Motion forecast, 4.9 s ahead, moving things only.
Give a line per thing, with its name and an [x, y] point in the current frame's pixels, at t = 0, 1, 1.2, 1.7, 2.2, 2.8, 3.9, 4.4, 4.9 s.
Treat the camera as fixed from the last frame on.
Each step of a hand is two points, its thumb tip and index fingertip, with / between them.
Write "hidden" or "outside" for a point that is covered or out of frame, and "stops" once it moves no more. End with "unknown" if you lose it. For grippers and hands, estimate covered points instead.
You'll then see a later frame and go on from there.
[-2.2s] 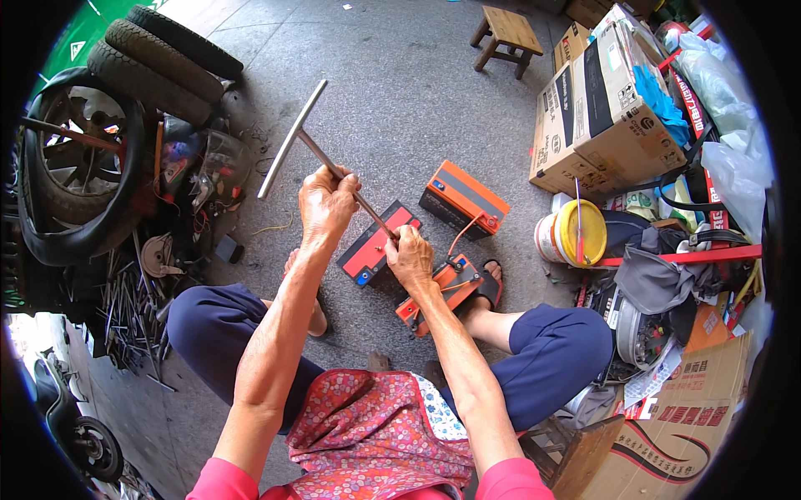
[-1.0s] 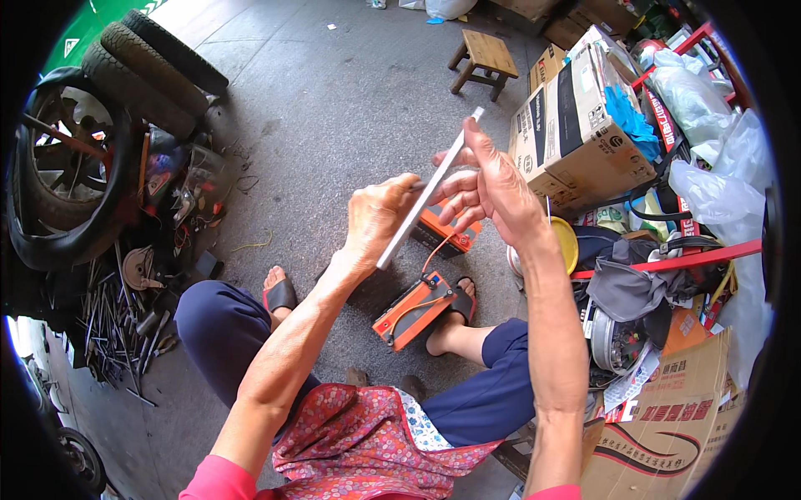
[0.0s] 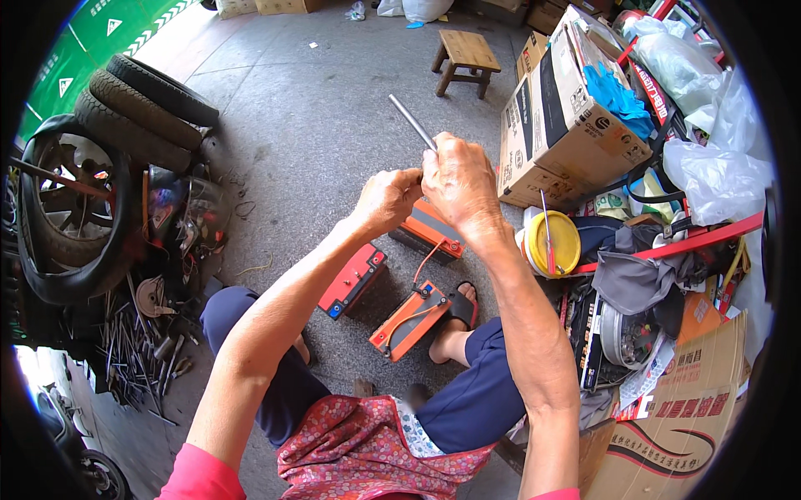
metal T-handle socket wrench: [423, 169] [407, 162] [408, 161] [420, 163] [413, 154] [402, 155] [412, 167] [400, 170] [406, 161]
left hand: [415, 192]/[414, 193] [423, 174]/[418, 177] [421, 175]/[414, 176] [428, 169]/[425, 167] [421, 172]/[420, 170] [414, 171]/[414, 169] [415, 175]/[423, 160] [434, 166]/[413, 179] [418, 171]/[413, 163]
right hand: [428, 151]/[437, 160] [406, 150]/[415, 150] [433, 133]/[439, 104] [367, 218]/[409, 233] [348, 171]/[378, 193] [360, 188]/[393, 214] [482, 221]/[497, 218] [469, 232]/[485, 230] [472, 231]/[485, 223]

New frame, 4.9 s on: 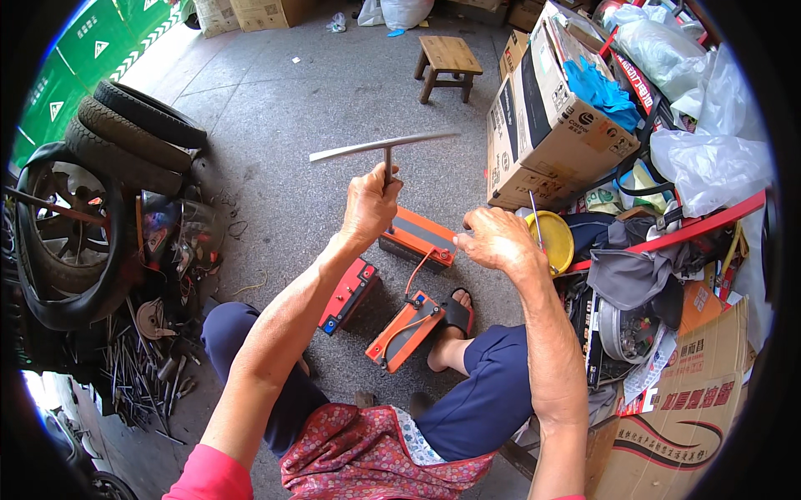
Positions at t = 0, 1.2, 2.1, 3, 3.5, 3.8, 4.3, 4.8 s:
metal T-handle socket wrench: [388, 175] [381, 188] [352, 172] [321, 183] [210, 202] [192, 210] [224, 209] [308, 226]
left hand: [400, 184]/[396, 176] [418, 181]/[395, 196] [364, 170]/[362, 171] [312, 166]/[314, 166] [207, 181]/[211, 181] [192, 191]/[199, 190] [228, 194]/[235, 192] [318, 232]/[312, 233]
right hand: [458, 241]/[471, 232] [457, 243]/[468, 235] [438, 244]/[445, 239] [394, 233]/[398, 229] [356, 271]/[361, 267] [354, 271]/[358, 268] [427, 290]/[427, 290] [440, 302]/[447, 302]

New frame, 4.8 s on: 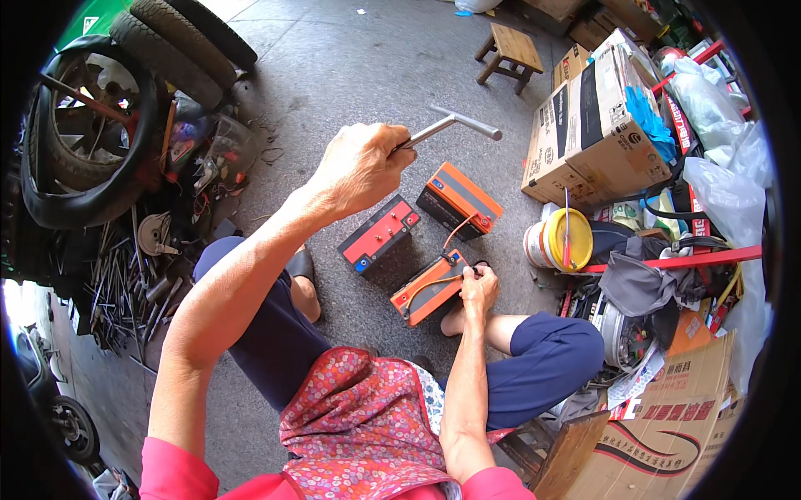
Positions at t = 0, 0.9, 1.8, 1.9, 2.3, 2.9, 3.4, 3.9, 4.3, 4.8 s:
metal T-handle socket wrench: [400, 147] [416, 169] [389, 232] [387, 233] [410, 231] [404, 234] [421, 234] [411, 238] [406, 234] [404, 238]
yellow jumper wire with black ends: [432, 284] [422, 268] [429, 209] [427, 210] [431, 205] [427, 207] [433, 205] [428, 206] [424, 207] [421, 206]
left hand: [411, 155]/[400, 156] [441, 176]/[425, 183] [417, 218]/[399, 227] [409, 217]/[398, 228] [422, 224]/[416, 225] [415, 228]/[411, 233] [426, 230]/[420, 226] [419, 229]/[416, 229] [415, 229]/[410, 233] [413, 231]/[408, 237]
right hand: [468, 268]/[473, 271] [473, 249]/[471, 251] [457, 188]/[454, 189] [457, 188]/[453, 188] [452, 187]/[452, 187] stops

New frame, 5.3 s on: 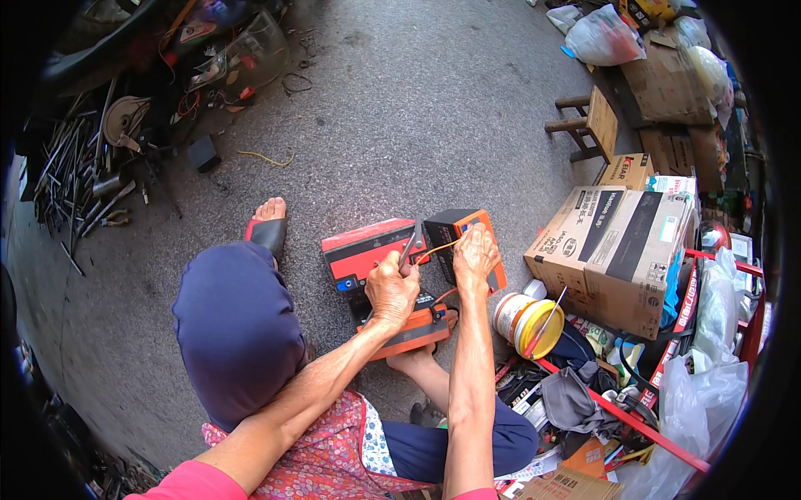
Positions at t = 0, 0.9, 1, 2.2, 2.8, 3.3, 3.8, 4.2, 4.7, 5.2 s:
metal T-handle socket wrench: [400, 267] [388, 252] [391, 253] [379, 223] [383, 232] [386, 234] [384, 239] stops
yellow jumper wire with black ends: [437, 249] [436, 242] [439, 244] [430, 229] [430, 235] [429, 237] [428, 237] stops
left hand: [413, 266]/[403, 271] [410, 257]/[396, 260] [411, 259]/[396, 261] [397, 239]/[385, 233] [401, 250]/[393, 239] [404, 252]/[396, 241] [401, 255]/[394, 243] [402, 257]/[396, 244] [402, 258]/[397, 245] [397, 255]/[390, 243]
right hand: [468, 229]/[472, 234] [412, 281]/[408, 285] [402, 287]/[398, 287] [390, 259]/[394, 255] [421, 280]/[414, 272] [417, 282]/[414, 273] [412, 276]/[411, 270] [403, 277]/[405, 271] stops

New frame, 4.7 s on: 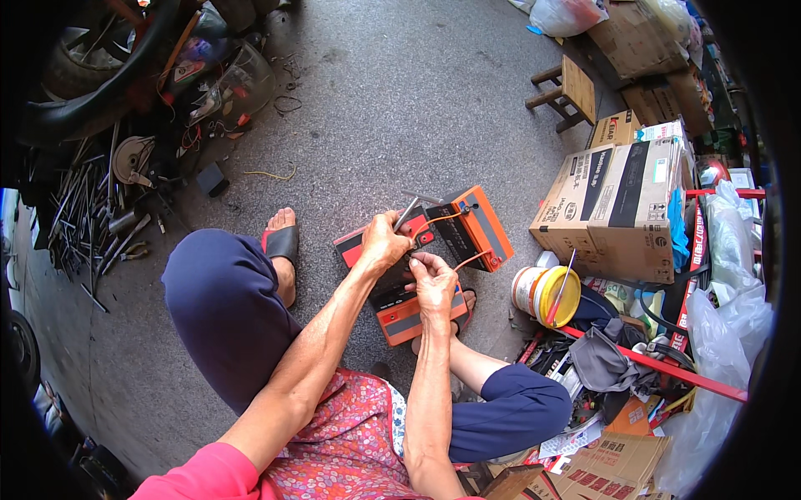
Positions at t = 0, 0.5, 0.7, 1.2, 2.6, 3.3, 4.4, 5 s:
metal T-handle socket wrench: [392, 231] [392, 232] [354, 231] [335, 240] [314, 263] [317, 265] hidden [317, 265]
red-topped black battery: [384, 242] [384, 242] [384, 242] [391, 246] [369, 257] [366, 260] hidden [363, 259]
left hand: [410, 243]/[403, 232] [404, 240]/[396, 230] [381, 235]/[359, 198] [390, 267]/[355, 234] [343, 285]/[335, 254] [348, 287]/[339, 252] unknown

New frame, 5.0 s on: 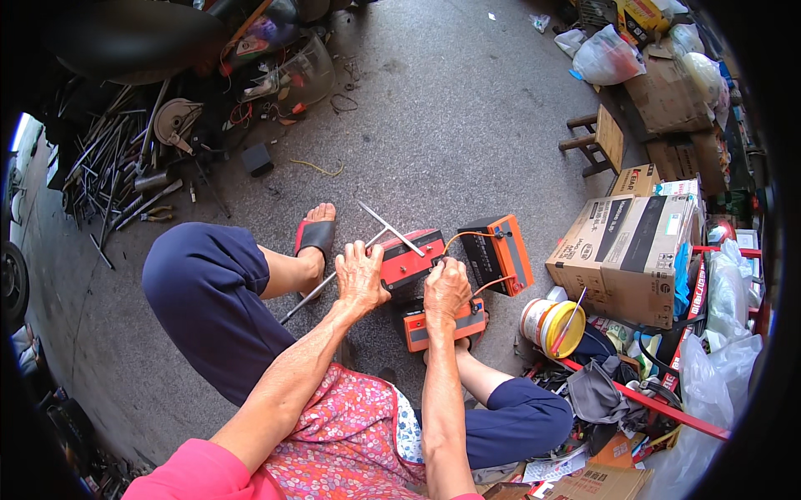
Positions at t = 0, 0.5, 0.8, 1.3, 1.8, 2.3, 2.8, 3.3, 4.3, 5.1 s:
metal T-handle socket wrench: [350, 262] [348, 263] [349, 261] [350, 261] [431, 233] [526, 270] [531, 286] [540, 270] [523, 272] [519, 290]
left hand: [380, 290]/[376, 254] [382, 292]/[376, 253] [380, 291]/[375, 252] [400, 292]/[373, 246] [436, 242]/[441, 224] [504, 276]/[502, 269] [495, 262]/[514, 241] [245, 346]/[244, 354] [264, 413]/[261, 416] [505, 286]/[526, 273]
right hand: [441, 263]/[444, 262] [443, 264]/[446, 260] [441, 262]/[446, 263] [440, 255]/[446, 261] [531, 222]/[503, 237] [581, 276]/[574, 281] [561, 279]/[560, 283] [578, 271]/[570, 278] [565, 276]/[558, 283] [550, 292]/[549, 294]

